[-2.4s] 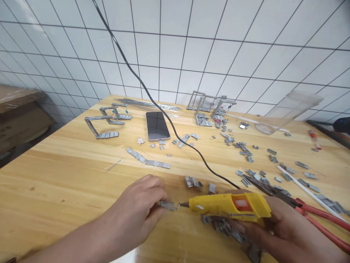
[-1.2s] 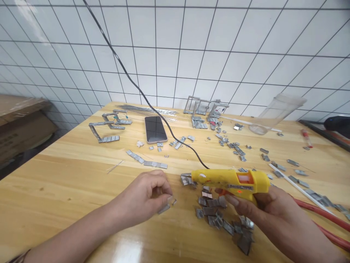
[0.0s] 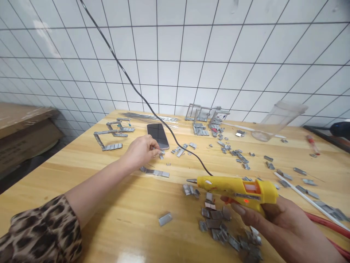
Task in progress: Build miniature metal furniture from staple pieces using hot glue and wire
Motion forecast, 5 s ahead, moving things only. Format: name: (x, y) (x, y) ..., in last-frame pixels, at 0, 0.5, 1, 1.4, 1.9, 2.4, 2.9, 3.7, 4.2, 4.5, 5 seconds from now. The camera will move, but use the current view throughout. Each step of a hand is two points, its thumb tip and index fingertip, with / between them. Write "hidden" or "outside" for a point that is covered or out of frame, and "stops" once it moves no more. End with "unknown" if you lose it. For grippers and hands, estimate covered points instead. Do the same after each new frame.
left hand: (159, 151)/(158, 153) (162, 153)/(159, 153) (164, 152)/(161, 152) (161, 155)/(156, 158) (157, 155)/(157, 157) (158, 156)/(156, 156) (158, 156)/(157, 154) (160, 160)/(159, 156) (163, 153)/(161, 156) (157, 152)/(170, 153) (173, 142)/(171, 156)
right hand: (230, 208)/(230, 218) (231, 203)/(237, 217) (229, 201)/(221, 194) (229, 205)/(216, 193) (229, 204)/(218, 199) unknown

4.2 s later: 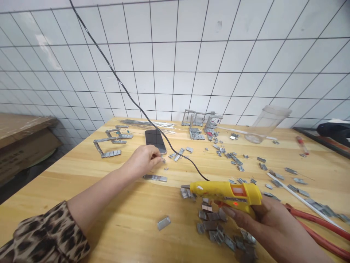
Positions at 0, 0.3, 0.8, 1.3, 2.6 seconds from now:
left hand: (161, 158)/(159, 161) (154, 158)/(167, 158) (169, 148)/(168, 161) (169, 155)/(171, 156) (171, 144)/(173, 149)
right hand: (221, 203)/(214, 197) (222, 204)/(214, 196) (221, 203)/(212, 190) (220, 203)/(213, 195) (220, 202)/(213, 190)

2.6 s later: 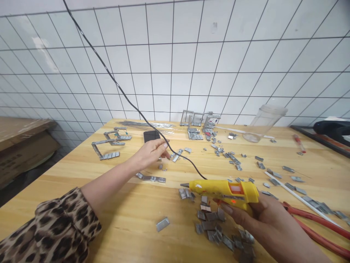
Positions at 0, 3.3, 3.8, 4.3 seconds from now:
yellow hot glue gun: (226, 191) hidden (212, 224) (209, 221)
left hand: (169, 145)/(172, 150) (160, 224)/(166, 233) stops

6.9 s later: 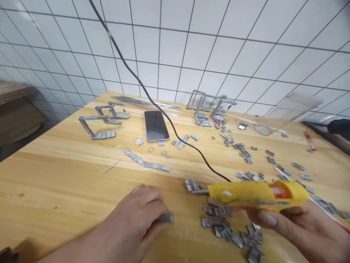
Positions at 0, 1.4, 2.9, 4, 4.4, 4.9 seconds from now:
yellow hot glue gun: (256, 195) (238, 185) (237, 188) stops
short gray staple strip: (166, 218) (167, 223) stops
left hand: (161, 217)/(167, 230) (160, 220)/(167, 231) (156, 220)/(159, 235) (159, 221)/(161, 236) (157, 224)/(162, 234) (161, 222)/(162, 234)
right hand: (251, 215)/(235, 198) (268, 190)/(240, 174) (183, 220)/(184, 230) (183, 221)/(182, 232) (228, 202)/(219, 196) (187, 232)/(181, 224)

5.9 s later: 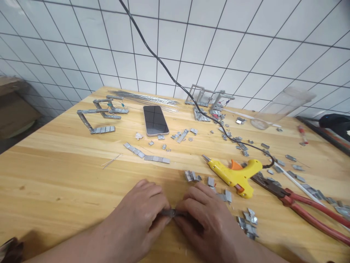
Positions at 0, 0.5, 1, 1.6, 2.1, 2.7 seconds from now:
left hand: (165, 208)/(164, 222) (165, 209)/(164, 221) (163, 210)/(162, 222) (164, 208)/(163, 220) (164, 212)/(163, 224) (160, 208)/(165, 214)
right hand: (179, 210)/(179, 220) (178, 211)/(179, 221) (181, 215)/(177, 210) (180, 212)/(180, 219) (180, 213)/(180, 222) (212, 190)/(204, 186)

